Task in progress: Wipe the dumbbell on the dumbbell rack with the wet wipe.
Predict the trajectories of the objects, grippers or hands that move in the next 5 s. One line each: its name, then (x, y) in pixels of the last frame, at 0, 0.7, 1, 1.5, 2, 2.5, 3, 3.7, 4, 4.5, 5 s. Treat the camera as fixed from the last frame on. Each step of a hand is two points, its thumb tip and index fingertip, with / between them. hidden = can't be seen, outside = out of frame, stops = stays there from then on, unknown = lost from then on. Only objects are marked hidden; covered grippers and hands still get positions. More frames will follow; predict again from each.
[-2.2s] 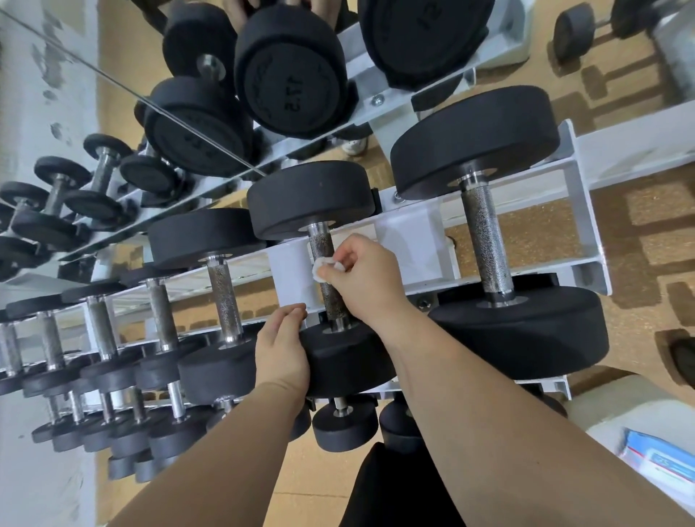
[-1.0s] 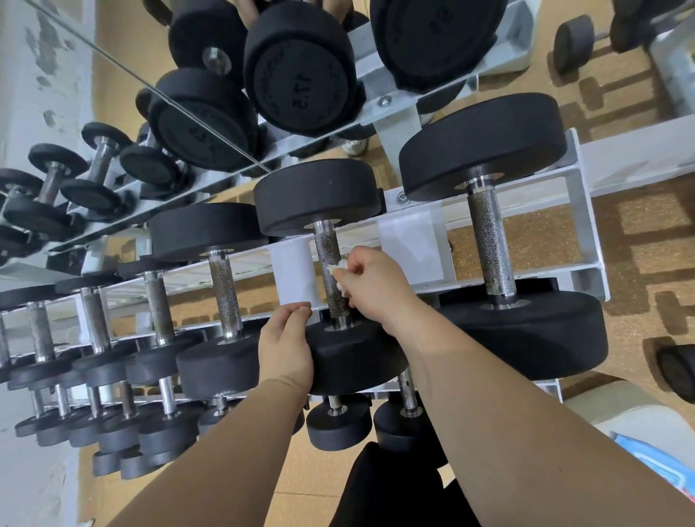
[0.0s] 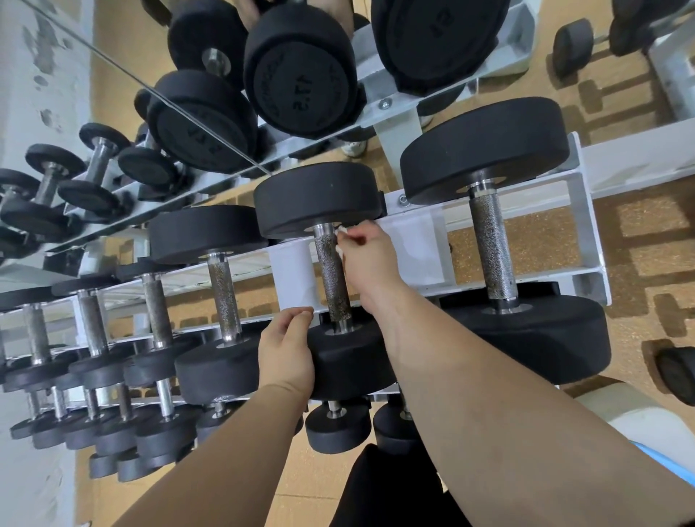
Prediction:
small white wet wipe: (341, 239) (335, 281) (341, 287) (265, 283) (172, 330) (191, 350) (214, 281) (224, 278) (225, 277) stops
left hand: (305, 312)/(319, 311) (308, 311)/(321, 311) (303, 312)/(315, 313) (242, 306)/(252, 294) (170, 325)/(170, 317) (180, 346)/(194, 344) (211, 291)/(221, 286) (219, 283)/(227, 278) (224, 288)/(230, 285) (220, 278)/(228, 268) (224, 278)/(231, 270)
right hand: (340, 233)/(341, 236) (334, 266)/(340, 275) (332, 279)/(344, 287) (261, 273)/(266, 283) (181, 329)/(171, 317) (211, 345)/(224, 344) (218, 345)/(237, 334) (190, 361)/(222, 348) (192, 370)/(224, 349) (203, 370)/(231, 343) (207, 372)/(231, 343)

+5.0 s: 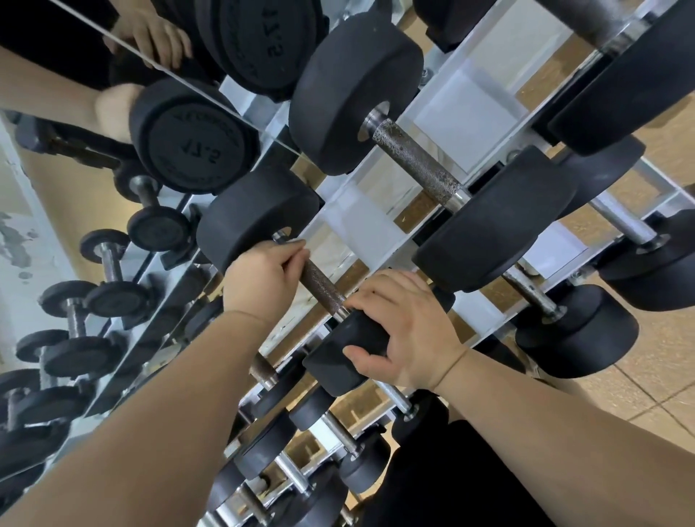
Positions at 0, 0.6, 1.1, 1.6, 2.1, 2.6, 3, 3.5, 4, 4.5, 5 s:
small white wet wipe: (299, 246) (342, 288) (343, 289) (319, 273) (307, 252) (302, 249) (301, 250) (317, 272) (334, 296) (288, 297) (282, 273)
left hand: (300, 251)/(300, 243) (334, 290)/(342, 284) (338, 291)/(347, 289) (311, 267)/(320, 260) (308, 255)/(308, 248) (302, 252)/(305, 248) (299, 251)/(303, 247) (330, 277)/(331, 286) (332, 288)/(338, 296) (279, 313)/(292, 295) (302, 323)/(300, 331)
right hand: (348, 342)/(351, 303) (348, 343)/(350, 302) (347, 340)/(349, 302) (349, 342)/(351, 303) (348, 341)/(350, 303) (349, 341)/(351, 304) (349, 343)/(350, 304) (348, 341)/(350, 304) (348, 345)/(349, 308) (290, 313)/(279, 296) (281, 271)/(278, 274)

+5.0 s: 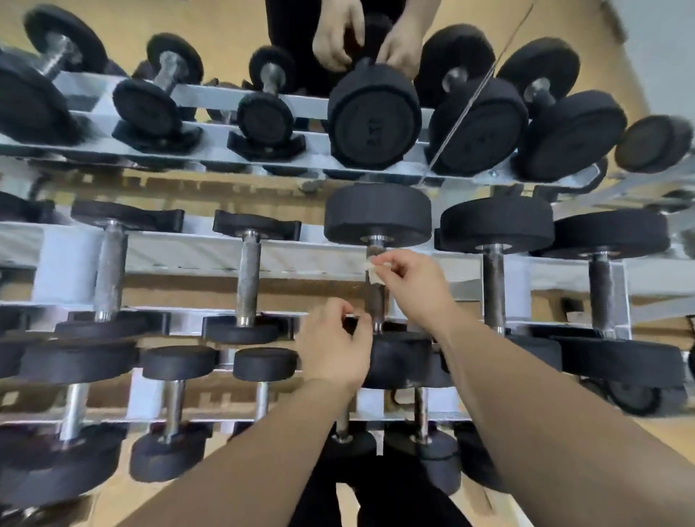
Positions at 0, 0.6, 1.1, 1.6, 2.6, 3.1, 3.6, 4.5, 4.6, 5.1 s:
small white wet wipe: (374, 266) (373, 270) (382, 303) (381, 283) (370, 279) (365, 276) (368, 286) (364, 284) (366, 287) (370, 264)
left hand: (361, 312)/(352, 315) (361, 318)/(359, 314) (384, 295)/(381, 293) (374, 286)/(373, 297) (358, 309)/(360, 316) (356, 310)/(359, 318) (361, 308)/(361, 318) stops
right hand: (375, 265)/(370, 263) (381, 279)/(375, 267) (385, 306)/(375, 289) (384, 290)/(380, 286) (396, 276)/(363, 263) (390, 287)/(368, 280) (382, 294)/(369, 284) (374, 294)/(386, 293) (379, 292)/(379, 289) (380, 265)/(370, 263)

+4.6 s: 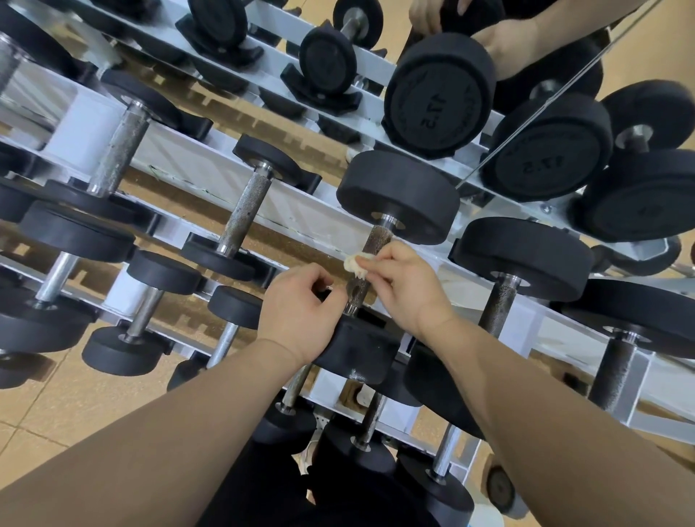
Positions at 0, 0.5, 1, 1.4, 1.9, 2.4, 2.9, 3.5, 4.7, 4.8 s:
small white wet wipe: (356, 264) (369, 242) (362, 252) (362, 253) (347, 278) (372, 247) (372, 243) (368, 247) (362, 250) (347, 278)
left hand: (339, 283)/(334, 288) (339, 285)/(332, 293) (340, 284)/(335, 293) (340, 285)/(336, 294) (342, 285)/(334, 295) (339, 284)/(330, 297) (335, 281)/(332, 293) (325, 290)/(315, 283) (332, 289)/(314, 284) (333, 288)/(316, 282)
right hand: (367, 274)/(369, 272) (379, 246)/(370, 241) (377, 254)/(363, 250) (370, 253)/(368, 254) (357, 277)/(353, 277) (381, 247)/(371, 245) (375, 245)/(369, 237) (373, 248)/(371, 238) (362, 248)/(359, 245) (353, 279)/(347, 275)

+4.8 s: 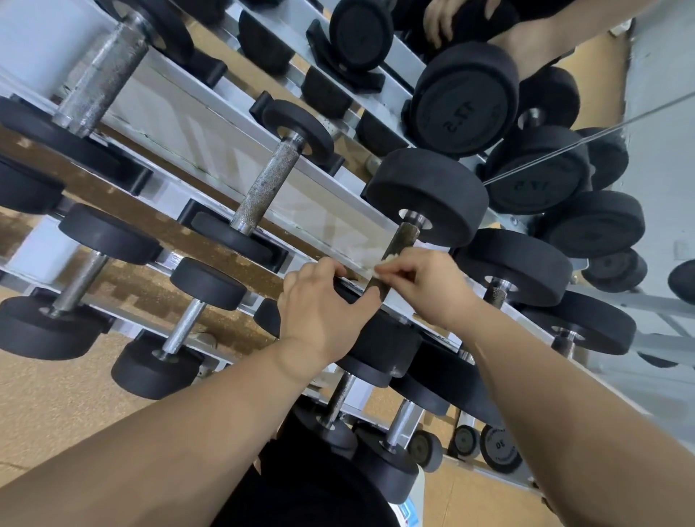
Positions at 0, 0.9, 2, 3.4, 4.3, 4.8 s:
small white wet wipe: (377, 273) (382, 280) (409, 253) (289, 196) (257, 176) (251, 180)
left hand: (373, 284)/(347, 274) (375, 289)/(351, 279) (390, 290)/(368, 273) (236, 229)/(201, 203) (233, 234)/(199, 215) (234, 234)/(200, 215)
right hand: (383, 274)/(376, 269) (382, 283)/(379, 283) (415, 249)/(416, 250) (297, 193)/(296, 188) (255, 184)/(251, 171) (259, 177)/(255, 172)

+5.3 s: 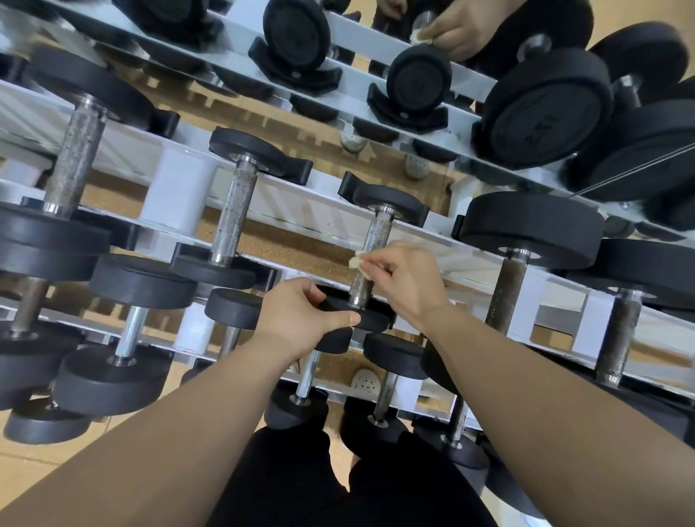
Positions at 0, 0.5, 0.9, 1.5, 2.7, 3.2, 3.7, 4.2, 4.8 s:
small white wet wipe: (356, 263) (370, 244) (374, 264) (383, 245) (359, 267) (349, 270) (345, 285) (348, 273) (371, 243)
small black dumbbell with chrome handle: (370, 258) (369, 259) (375, 263) (382, 266) (377, 257) (364, 252) (367, 251) (366, 252) (380, 260)
left hand: (358, 315)/(325, 302) (359, 316)/(325, 304) (385, 322)/(341, 311) (403, 327)/(348, 312) (390, 326)/(336, 293) (350, 318)/(303, 296) (341, 318)/(295, 295) (341, 317)/(299, 300) (357, 321)/(330, 302)
right hand: (363, 263)/(360, 258) (369, 238)/(365, 237) (374, 259)/(370, 253) (383, 254)/(378, 253) (368, 269)/(362, 265) (357, 272)/(354, 269) (352, 282)/(350, 284) (356, 274)/(355, 275) (375, 240)/(366, 242)

